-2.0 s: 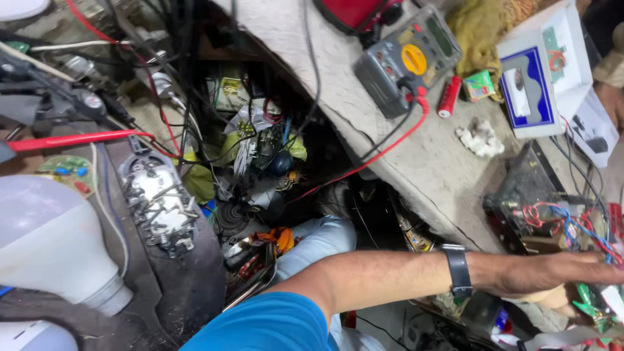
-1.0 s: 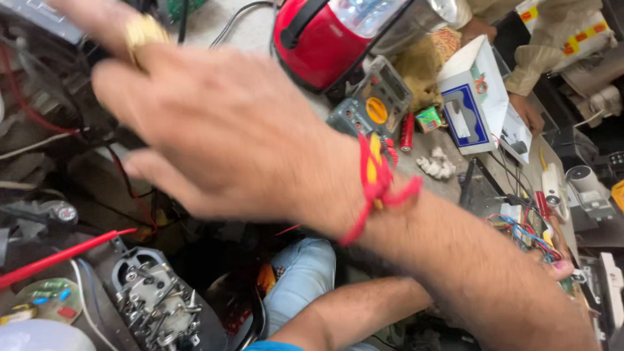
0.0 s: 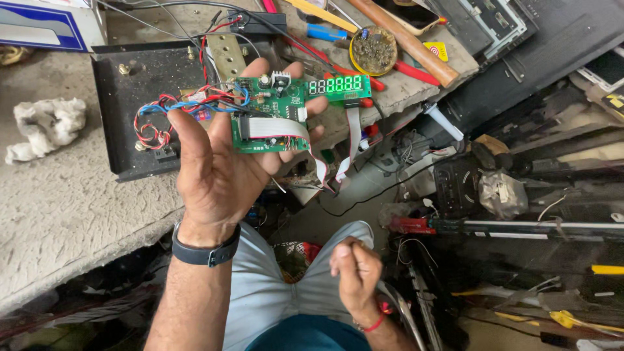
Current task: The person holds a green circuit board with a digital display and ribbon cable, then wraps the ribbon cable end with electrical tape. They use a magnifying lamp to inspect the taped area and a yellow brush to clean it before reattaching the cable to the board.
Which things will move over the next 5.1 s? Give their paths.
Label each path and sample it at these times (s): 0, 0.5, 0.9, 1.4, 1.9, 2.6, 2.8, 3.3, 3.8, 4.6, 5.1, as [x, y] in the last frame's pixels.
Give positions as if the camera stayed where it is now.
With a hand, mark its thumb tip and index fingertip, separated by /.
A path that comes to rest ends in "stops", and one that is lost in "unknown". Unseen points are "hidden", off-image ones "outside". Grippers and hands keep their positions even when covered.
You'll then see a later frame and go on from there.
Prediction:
green circuit board: [270, 114] [295, 120] [291, 119] [288, 121] [288, 121] [286, 121] [288, 121] [287, 121] [289, 120] [285, 119] [276, 124]
white ribbon cable with black connectors: [327, 175] [342, 181] [338, 183] [338, 186] [337, 186] [336, 187] [335, 187] [334, 187] [337, 186] [334, 186] [319, 189]
left hand: [168, 117]/[262, 62] [207, 112]/[291, 69] [202, 112]/[289, 69] [195, 117]/[287, 70] [197, 116]/[286, 70] [195, 116]/[286, 69] [194, 116]/[287, 69] [196, 115]/[287, 68] [197, 115]/[287, 68] [187, 105]/[285, 68] [190, 113]/[276, 66]
right hand: [342, 246]/[335, 264] [279, 275]/[290, 286] [279, 266]/[287, 280] [282, 260]/[288, 277] [282, 257]/[286, 275] [281, 256]/[285, 274] [281, 256]/[285, 274] [281, 256]/[285, 273] [281, 256]/[284, 273] [280, 255]/[283, 273] [290, 251]/[298, 263]

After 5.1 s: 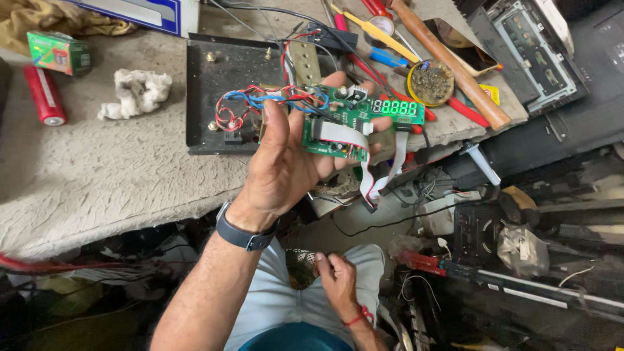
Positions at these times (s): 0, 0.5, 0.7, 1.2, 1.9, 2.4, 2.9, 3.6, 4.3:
green circuit board: [337, 124] [336, 120] [344, 113] [350, 115] [350, 118] [343, 116] [328, 120] [333, 114] [352, 106]
white ribbon cable with black connectors: [371, 190] [369, 180] [334, 125] [353, 133] [361, 143] [355, 138] [345, 138] [386, 152] [427, 165]
left hand: [265, 105]/[343, 70] [267, 101]/[340, 68] [267, 99]/[343, 74] [332, 126]/[347, 73] [335, 129]/[348, 73] [323, 122]/[342, 70] [234, 105]/[333, 69] [257, 114]/[337, 82] [255, 117]/[340, 80]
right hand: [319, 254]/[326, 268] [342, 208]/[361, 198] [320, 169]/[341, 137] [351, 152]/[377, 129] [364, 158]/[377, 155] [353, 155]/[370, 151] [352, 153]/[369, 143] [319, 145]/[332, 129] [326, 158]/[331, 126]

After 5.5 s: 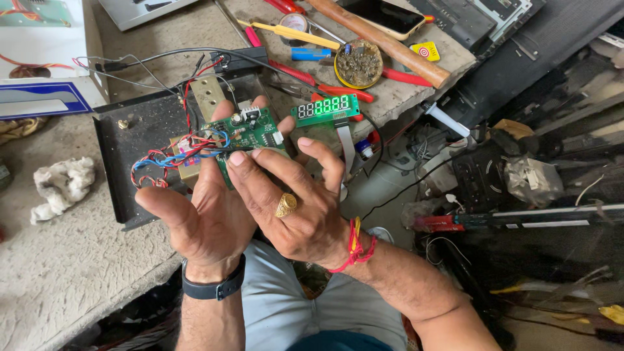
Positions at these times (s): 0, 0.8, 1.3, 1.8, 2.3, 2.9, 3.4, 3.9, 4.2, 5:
green circuit board: [250, 138] [241, 132] [234, 130] [225, 157] [213, 161] [226, 150] [214, 163] [224, 166] [217, 170] [217, 165]
white ribbon cable with black connectors: [347, 161] [341, 163] [337, 160] [241, 172] [238, 194] [270, 229] [259, 247] [296, 227] [279, 238] [282, 240]
left hand: [123, 199]/[229, 106] [134, 211]/[228, 106] [122, 199]/[226, 102] [123, 199]/[213, 108] [120, 195]/[207, 110] [250, 184]/[210, 104] [241, 185]/[209, 110] [241, 186]/[206, 112] [251, 181]/[206, 115] [246, 175]/[212, 121]
right hand: [246, 190]/[236, 166] [245, 184]/[230, 153] [246, 179]/[229, 152] [242, 178]/[242, 154] [226, 191]/[219, 161] [244, 160]/[238, 128] [212, 169]/[216, 145] [212, 166]/[269, 152] [201, 171]/[239, 176] [202, 158]/[233, 164]

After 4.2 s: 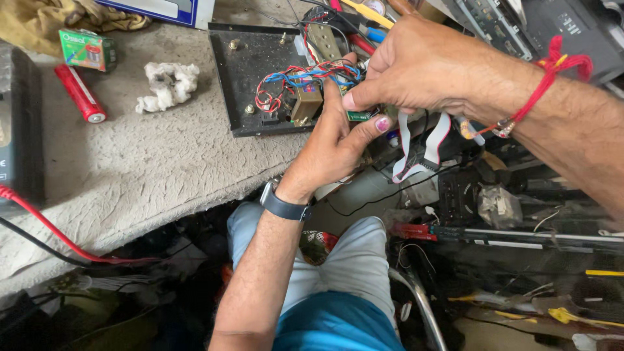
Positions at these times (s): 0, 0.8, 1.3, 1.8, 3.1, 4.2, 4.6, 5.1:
green circuit board: [357, 105] [362, 100] [367, 88] [370, 104] [389, 54] [258, 7] [241, 7] [299, 83]
white ribbon cable with black connectors: [417, 168] [418, 170] [418, 163] [504, 72] [424, 154] [431, 144] [398, 163] [392, 203]
left hand: [388, 120]/[350, 57] [395, 111]/[362, 62] [399, 98]/[359, 63] [406, 110]/[365, 68] [379, 118]/[358, 55] [240, 9]/outside [226, 9]/outside [286, 120]/[272, 106]
right hand: [351, 101]/[383, 113] [355, 90]/[382, 101] [364, 81]/[378, 92] [427, 32]/[440, 41] [426, 57]/[441, 44] outside [454, 67]/[442, 73] [441, 168]/[436, 162]

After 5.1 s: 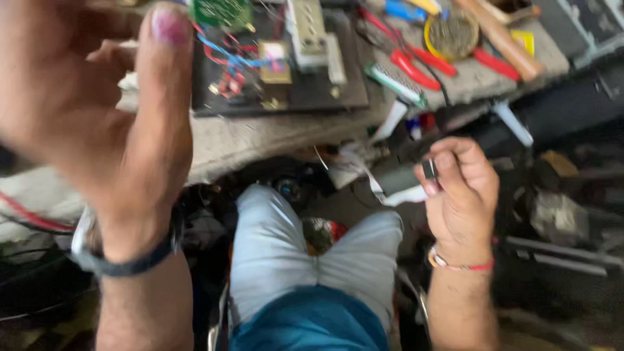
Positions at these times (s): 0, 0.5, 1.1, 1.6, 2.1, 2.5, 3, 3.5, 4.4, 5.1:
white ribbon cable with black connectors: [380, 190] [373, 154] [381, 157] [382, 155] [380, 154] [378, 151] [376, 154] [380, 157] hidden [345, 132]
left hand: [202, 62]/[185, 42] [410, 226]/[412, 192] [391, 209]/[410, 191] [391, 209]/[409, 192] [391, 210]/[407, 192] [376, 209]/[402, 190] [391, 207]/[405, 190] [398, 212]/[414, 194] [135, 168]/[83, 153] unknown
right hand: [442, 155]/[439, 147] [420, 209]/[443, 198] [405, 211]/[422, 199] [400, 216]/[419, 201] [393, 218]/[411, 204] [393, 215]/[418, 218] [398, 212]/[423, 216] [393, 211]/[425, 211] unknown

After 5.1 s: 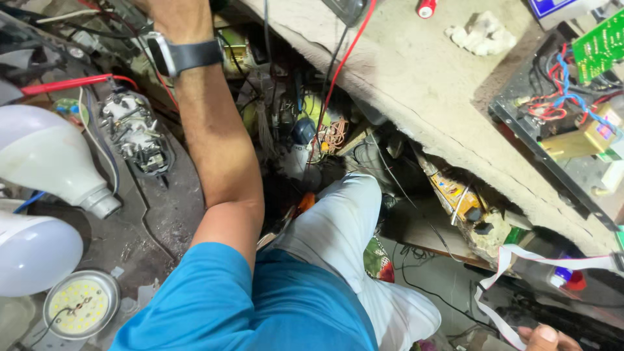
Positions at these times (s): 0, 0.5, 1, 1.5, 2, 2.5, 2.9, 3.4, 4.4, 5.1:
green digital display board: outside outside outside outside [441, 304] [426, 302] [414, 301] [419, 302] [430, 303] hidden
white ribbon cable with black connectors: [487, 283] outside outside outside outside outside outside outside outside outside
right hand: [543, 320]/[545, 334] outside outside outside outside outside outside outside outside outside

